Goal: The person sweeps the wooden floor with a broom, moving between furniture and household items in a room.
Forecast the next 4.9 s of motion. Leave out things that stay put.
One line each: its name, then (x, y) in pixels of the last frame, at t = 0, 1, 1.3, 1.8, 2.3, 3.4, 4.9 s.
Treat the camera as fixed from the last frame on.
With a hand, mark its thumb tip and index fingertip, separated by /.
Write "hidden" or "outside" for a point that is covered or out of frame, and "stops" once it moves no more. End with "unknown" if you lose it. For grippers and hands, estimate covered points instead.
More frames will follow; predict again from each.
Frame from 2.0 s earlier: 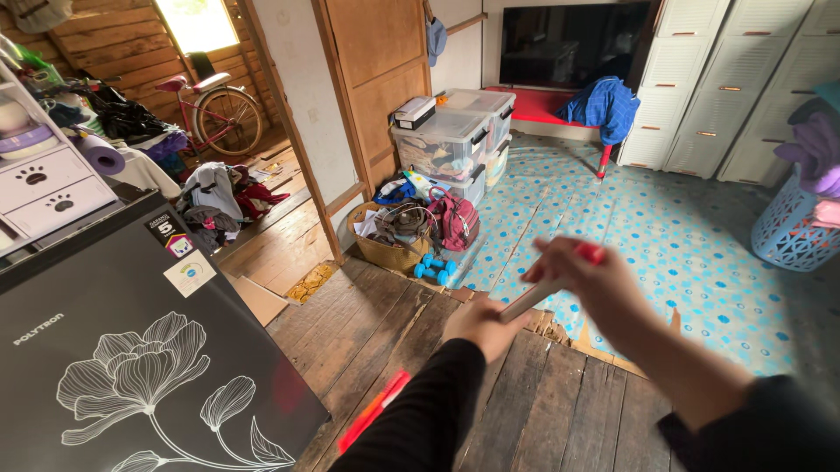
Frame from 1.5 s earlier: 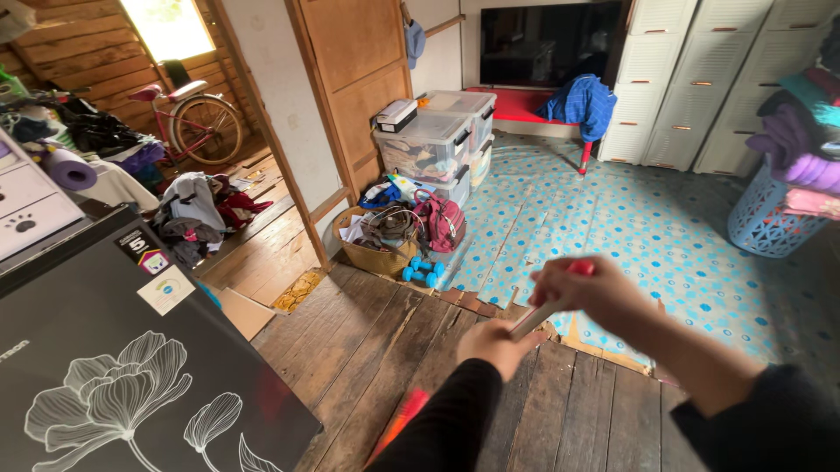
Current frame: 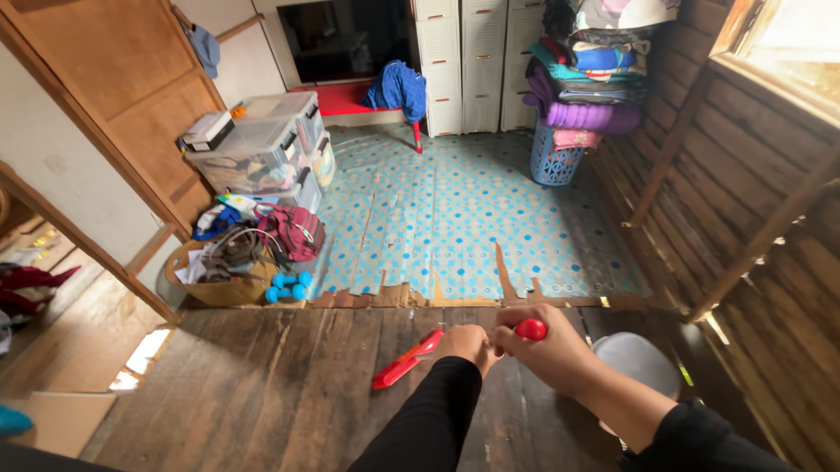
red broom with white handle: (440, 347) outside outside (683, 448) outside outside outside
left hand: (501, 351)/(485, 351) outside/(749, 467) outside/(780, 459) (698, 441)/(662, 430) outside outside outside
right hand: (495, 333)/(500, 346) outside outside (725, 367)/(728, 417) (684, 383)/(684, 425) (702, 409)/outside (802, 467)/outside

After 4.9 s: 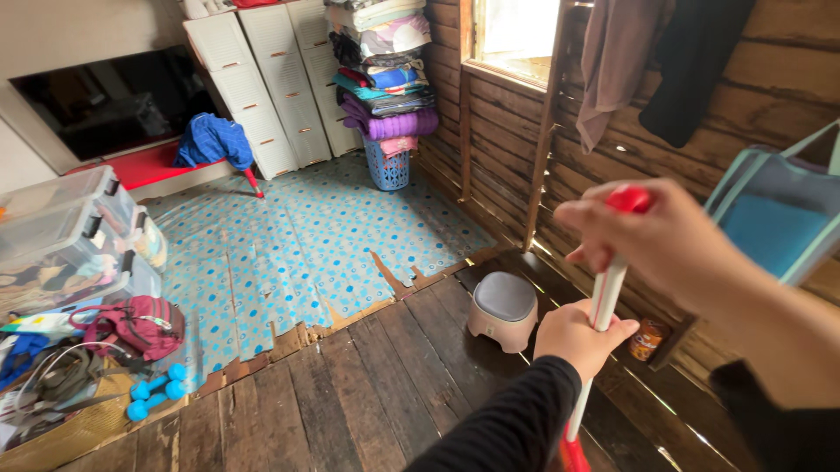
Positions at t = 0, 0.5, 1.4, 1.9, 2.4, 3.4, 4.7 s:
red broom with white handle: (602, 312) (598, 307) (655, 255) (629, 232) (606, 223) (534, 185) (444, 182)
left hand: (630, 326)/(611, 333) (605, 328)/(597, 326) (669, 277)/(656, 286) (626, 261)/(613, 260) (600, 261)/(584, 257) (542, 200)/(530, 206) (443, 206)/(447, 209)
right hand: (565, 214)/(573, 238) (609, 219)/(616, 252) (638, 173)/(638, 197) (632, 155)/(637, 177) (618, 148)/(622, 168) (529, 131)/(522, 142) (428, 127)/(423, 134)

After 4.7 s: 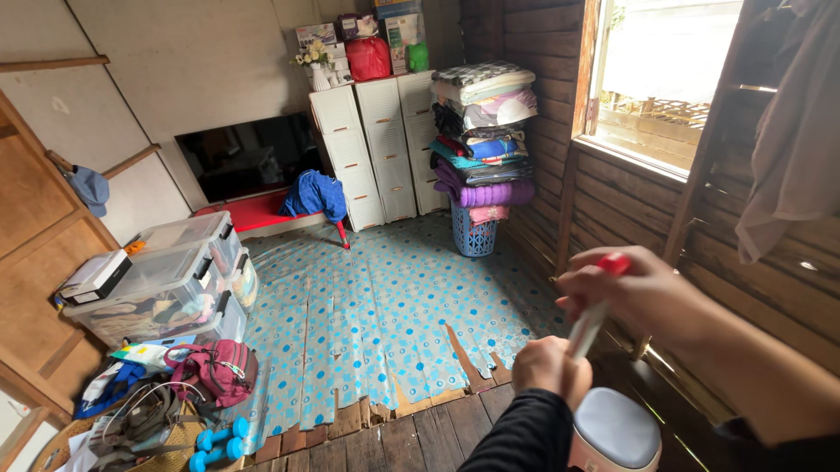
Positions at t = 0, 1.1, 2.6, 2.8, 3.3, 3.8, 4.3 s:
red broom with white handle: (581, 338) (536, 349) (516, 356) (465, 396) (482, 464) (699, 461) (783, 420)
left hand: (570, 359)/(573, 359) (534, 373)/(528, 369) (522, 355)/(516, 372) (476, 377)/(470, 394) (497, 461)/(470, 467) (699, 464)/outside (764, 415)/(727, 422)
right hand: (574, 276)/(564, 281) (544, 264)/(531, 264) (507, 268)/(515, 304) (482, 316)/(487, 347) (500, 429)/(508, 448) (697, 394)/(718, 422) outside

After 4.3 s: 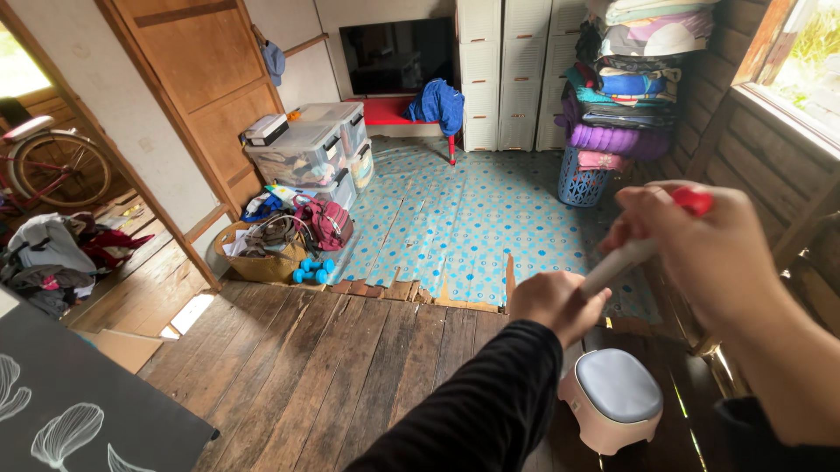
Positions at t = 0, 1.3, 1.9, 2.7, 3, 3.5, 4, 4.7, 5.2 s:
red broom with white handle: (593, 282) (392, 333) (247, 381) (404, 411) (413, 412) (283, 360) (165, 440) (407, 361) (436, 364)
left hand: (608, 295)/(588, 300) (440, 337)/(440, 346) (286, 388)/(274, 399) (456, 424)/(443, 428) (467, 433)/(456, 429) (313, 360)/(314, 371) (268, 396)/(257, 399) (447, 378)/(435, 370) (480, 387)/(464, 385)
right hand: (629, 198)/(625, 222) (367, 218)/(361, 244) (262, 314)/(256, 334) (383, 326)/(386, 361) (375, 346)/(382, 383) (283, 259)/(293, 289) (222, 356)/(221, 372) (378, 310)/(387, 339) (411, 283)/(423, 323)

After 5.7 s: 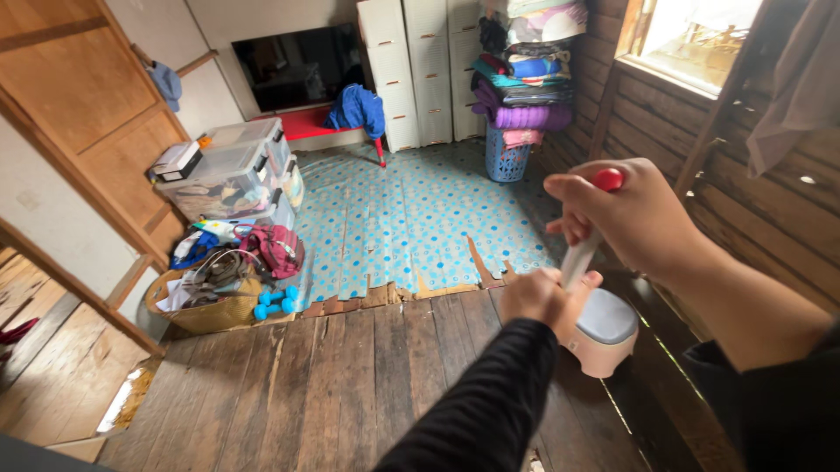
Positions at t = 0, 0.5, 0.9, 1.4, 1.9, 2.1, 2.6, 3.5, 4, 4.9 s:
red broom with white handle: (572, 273) (478, 338) (607, 303) (611, 345) outside outside outside (722, 343) (715, 319) (648, 368)
left hand: (600, 276)/(572, 292) (563, 324)/(549, 320) (623, 302)/(612, 315) (627, 360)/(610, 364) outside outside outside (722, 365)/(683, 361) (733, 331)/(694, 336) (660, 376)/(637, 381)
right hand: (558, 185)/(550, 202) (536, 299)/(531, 313) (595, 237)/(618, 269) (605, 255)/(623, 283) outside outside outside (747, 260)/(729, 281) (723, 221)/(728, 238) (652, 300)/(662, 330)

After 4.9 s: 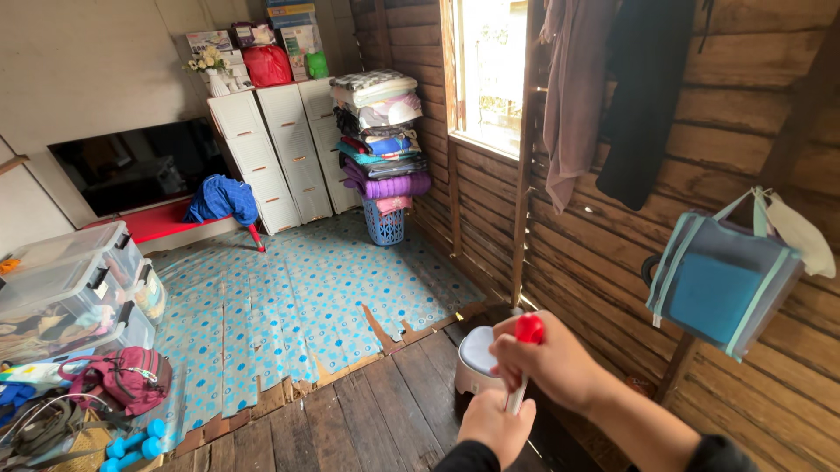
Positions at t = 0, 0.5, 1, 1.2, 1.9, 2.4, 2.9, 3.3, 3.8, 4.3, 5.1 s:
red broom with white handle: (514, 399) (513, 348) (470, 392) (491, 393) (490, 347) (360, 363) (343, 368) (373, 330) (380, 306) (331, 300) (185, 264)
left hand: (531, 401)/(519, 410) (530, 354)/(516, 373) (468, 420)/(449, 407) (502, 417)/(488, 406) (515, 348)/(499, 375) (371, 346)/(373, 378) (343, 354)/(335, 359) (373, 327)/(364, 331) (379, 302)/(388, 314) (339, 297)/(350, 309) (206, 263)/(216, 275)
right hand: (494, 344)/(506, 366) (501, 266)/(509, 293) (441, 383)/(448, 393) (484, 368)/(486, 383) (478, 257)/(485, 276) (330, 299)/(345, 313) (318, 357)/(333, 356) (360, 317)/(364, 318) (334, 255)/(352, 266) (286, 274)/(307, 280) (134, 187)/(148, 201)

